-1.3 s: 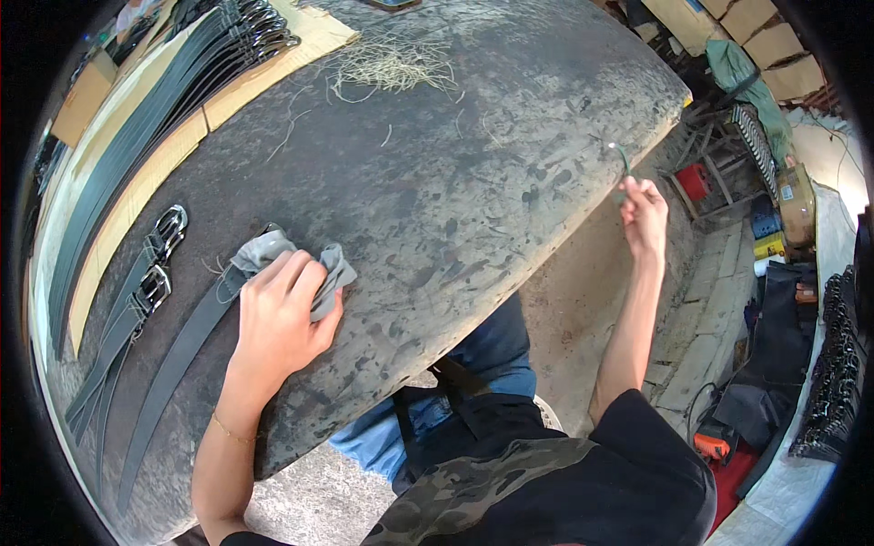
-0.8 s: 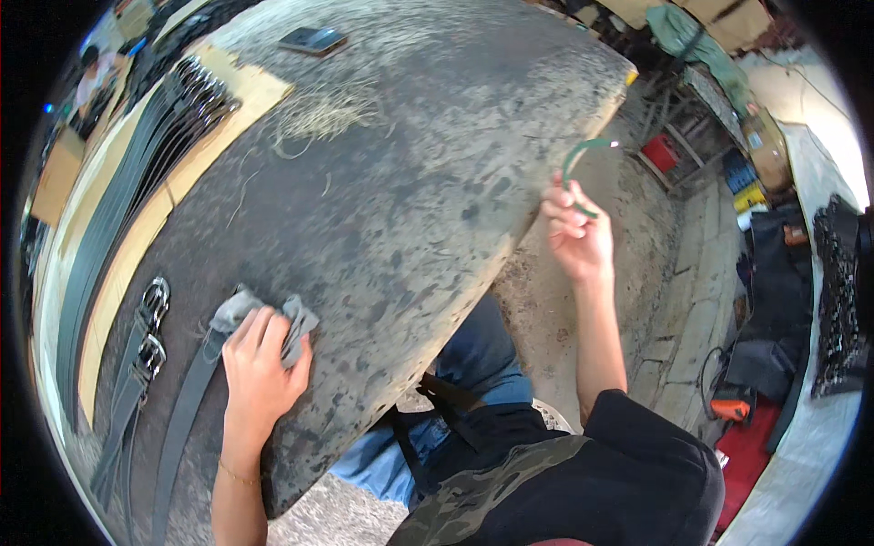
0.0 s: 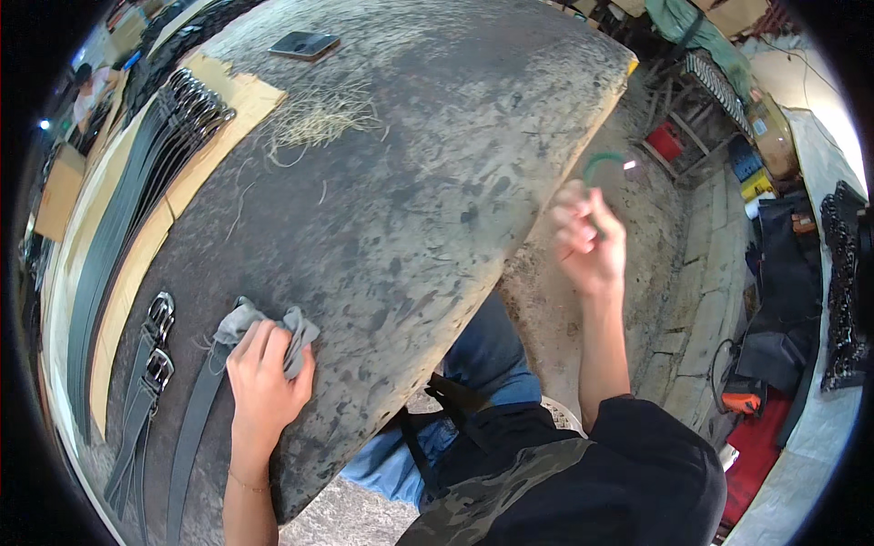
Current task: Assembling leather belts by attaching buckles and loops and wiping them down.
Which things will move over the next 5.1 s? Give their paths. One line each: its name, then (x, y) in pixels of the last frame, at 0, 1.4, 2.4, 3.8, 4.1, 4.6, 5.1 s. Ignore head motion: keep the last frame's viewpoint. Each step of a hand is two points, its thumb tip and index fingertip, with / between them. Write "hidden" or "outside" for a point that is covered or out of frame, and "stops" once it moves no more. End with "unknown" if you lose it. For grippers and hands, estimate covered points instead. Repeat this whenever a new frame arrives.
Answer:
black leather belt with silver buckle: (197, 407) (197, 407) (209, 474) (232, 438) (229, 444) (224, 449) (219, 452)
gray cloth rag: (268, 328) (280, 390) (244, 479) hidden (244, 383) stops
curved green incense coil piece: (587, 172) (589, 174) (445, 160) (265, 250) (259, 281) (260, 289) (259, 290)
left hand: (300, 344)/(284, 349) (353, 403)/(324, 396) (244, 427)/(234, 419) (258, 354)/(251, 351) (253, 356)/(245, 355) stops
right hand: (596, 192)/(588, 198) (591, 176)/(587, 166) (461, 173)/(449, 150) (263, 249)/(260, 249) (261, 280)/(261, 279) (263, 288)/(263, 287) (261, 289)/(262, 289)

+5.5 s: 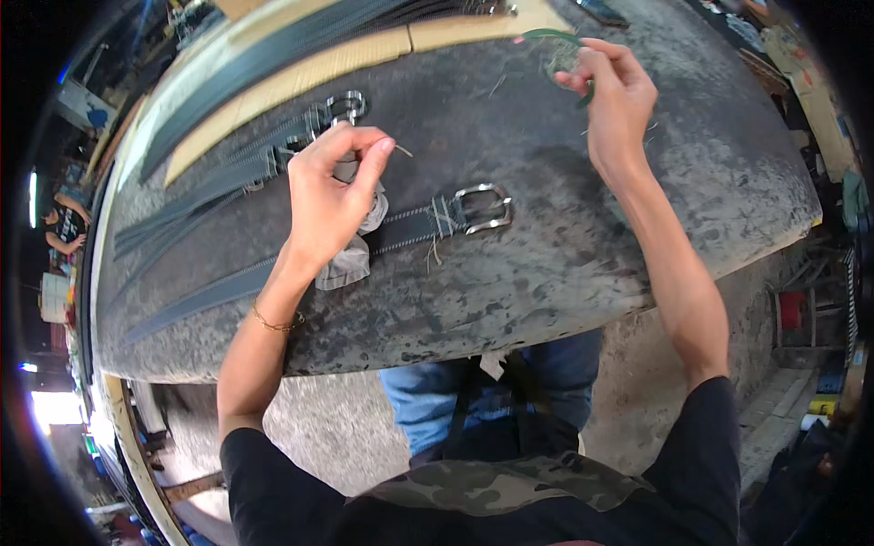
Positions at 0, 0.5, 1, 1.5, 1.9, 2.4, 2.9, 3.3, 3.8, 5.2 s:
black leather belt with silver buckle: (270, 274) (270, 274) (270, 274) (270, 274) (270, 274) (283, 269) (286, 268) (287, 266) (284, 267) (276, 279)
gray cloth rag: (352, 246) (480, 79) (411, 137) (333, 221) (342, 218) (349, 217) (351, 217) (353, 216) (349, 217) (350, 288)
curved green incense coil piece: (574, 41) (703, 77) (656, 47) (580, 78) (470, 144) (458, 177) (456, 182) (457, 182) (454, 183) (537, 73)
left hand: (388, 145)/(384, 145) (535, 38)/(523, 32) (412, 239)/(448, 223) (422, 241)/(418, 233) (415, 248)/(413, 246) (420, 255)/(420, 250) (416, 259)/(417, 254) (417, 259)/(418, 253) (413, 261)/(414, 255) (446, 243)/(433, 195)
right hand: (586, 52)/(580, 45) (711, 86)/(707, 86) (666, 53)/(663, 47) (585, 75)/(578, 68) (480, 137)/(472, 135) (466, 176)/(468, 174) (460, 182)/(468, 178) (461, 183)/(468, 181) (459, 182)/(464, 181) (547, 71)/(539, 73)

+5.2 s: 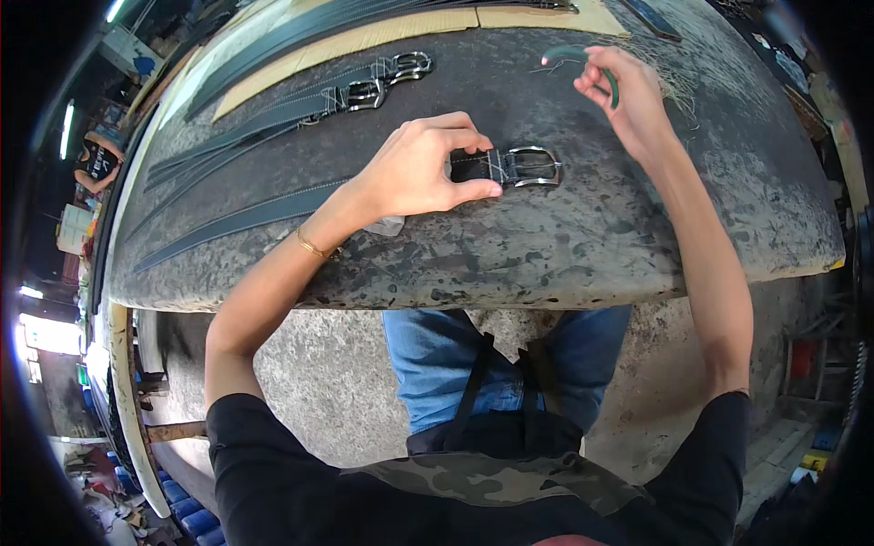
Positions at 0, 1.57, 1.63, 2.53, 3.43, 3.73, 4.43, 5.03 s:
curved green incense coil piece: (590, 57) (544, 137) (545, 140) (540, 150) (535, 152) (534, 151) (560, 108) (510, 36)
left hand: (489, 195)/(482, 151) (459, 168)/(451, 130) (460, 168)/(451, 130) (459, 170)/(452, 131) (459, 171)/(452, 132) (460, 170)/(453, 131) (453, 160)/(461, 147) (428, 143)/(421, 139)
right hand: (599, 56)/(592, 58) (537, 151)/(546, 132) (538, 155)/(547, 135) (537, 163)/(550, 151) (533, 168)/(543, 155) (531, 168)/(545, 155) (563, 118)/(562, 105) (517, 35)/(502, 29)

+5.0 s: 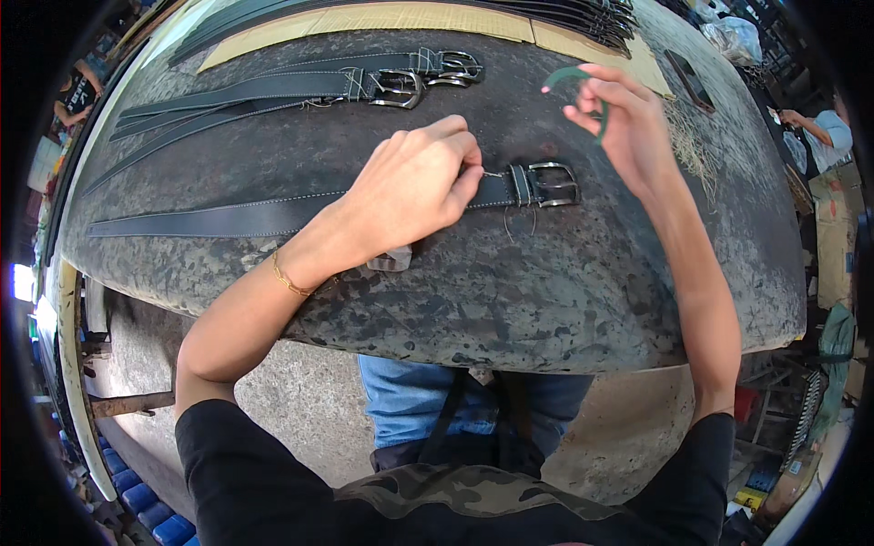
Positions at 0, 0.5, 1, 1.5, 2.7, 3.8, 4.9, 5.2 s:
black leather belt with silver buckle: (307, 213) (347, 215) (352, 217) (348, 215) (344, 214) (362, 217) stops
gray cloth rag: (392, 258) (365, 225) (376, 216) (378, 215) (373, 220) (612, 136) (516, 193) (530, 192)
curved green incense coil piece: (590, 79) (542, 115) (525, 138) (529, 139) (524, 140) (777, 137) (730, 108) (710, 106)
left hand: (471, 172)/(462, 163) (482, 231)/(491, 217) (482, 232)/(494, 219) (480, 229)/(493, 217) (484, 228)/(501, 216) (697, 118)/(685, 105) (496, 235)/(508, 219) (518, 232)/(529, 213)
right hand: (600, 82)/(583, 68) (551, 117)/(538, 112) (529, 141)/(524, 138) (527, 144)/(522, 141) (522, 145)/(517, 142) (779, 150)/(781, 143) (734, 117)/(732, 109) (715, 114)/(712, 107)

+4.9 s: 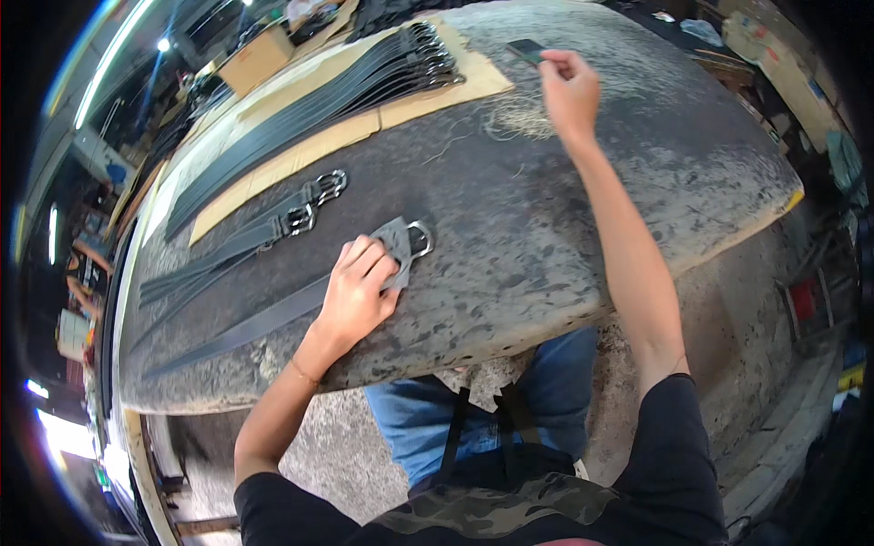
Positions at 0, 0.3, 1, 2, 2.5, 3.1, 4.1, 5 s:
black leather belt with silver buckle: (294, 307) (294, 307) (294, 307) (294, 307) (294, 307) (355, 277) (308, 294) (308, 294)
gray cloth rag: (391, 248) (391, 244) (371, 244) (395, 254) (294, 278) (353, 286) hidden hidden
curved green incense coil piece: (538, 59) (514, 75) (509, 77) (510, 75) (511, 73) (502, 81) (421, 202) (419, 215)
left hand: (393, 283)/(392, 268) (401, 274)/(395, 258) (394, 271)/(373, 240) (398, 289)/(396, 263) (298, 274)/(304, 255) (360, 261)/(366, 252) (391, 267)/(386, 257) unknown
right hand: (546, 63)/(543, 57) (520, 78)/(519, 73) (519, 77)/(515, 68) (520, 79)/(518, 71) (519, 75)/(516, 66) (505, 86)/(501, 75) (426, 203)/(423, 200) (423, 216)/(423, 213)

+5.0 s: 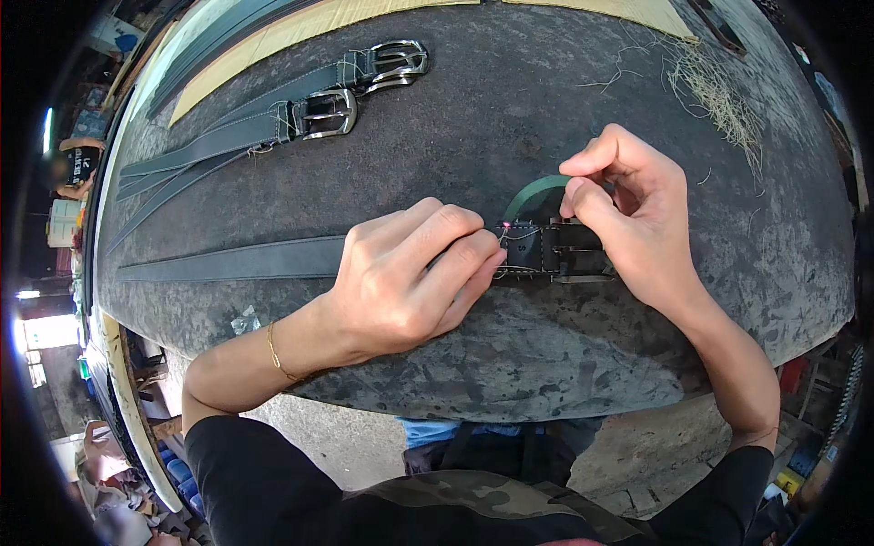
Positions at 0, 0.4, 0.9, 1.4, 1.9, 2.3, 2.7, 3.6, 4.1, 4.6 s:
gray cloth rag: hidden hidden hidden hidden (670, 29) (581, 140) (446, 298) (470, 276) (470, 285) hidden
curved green incense coil piece: (563, 180) (562, 180) (560, 180) (568, 129) (532, 111) (610, 52) (670, 35) (576, 148) (562, 180) (556, 186)

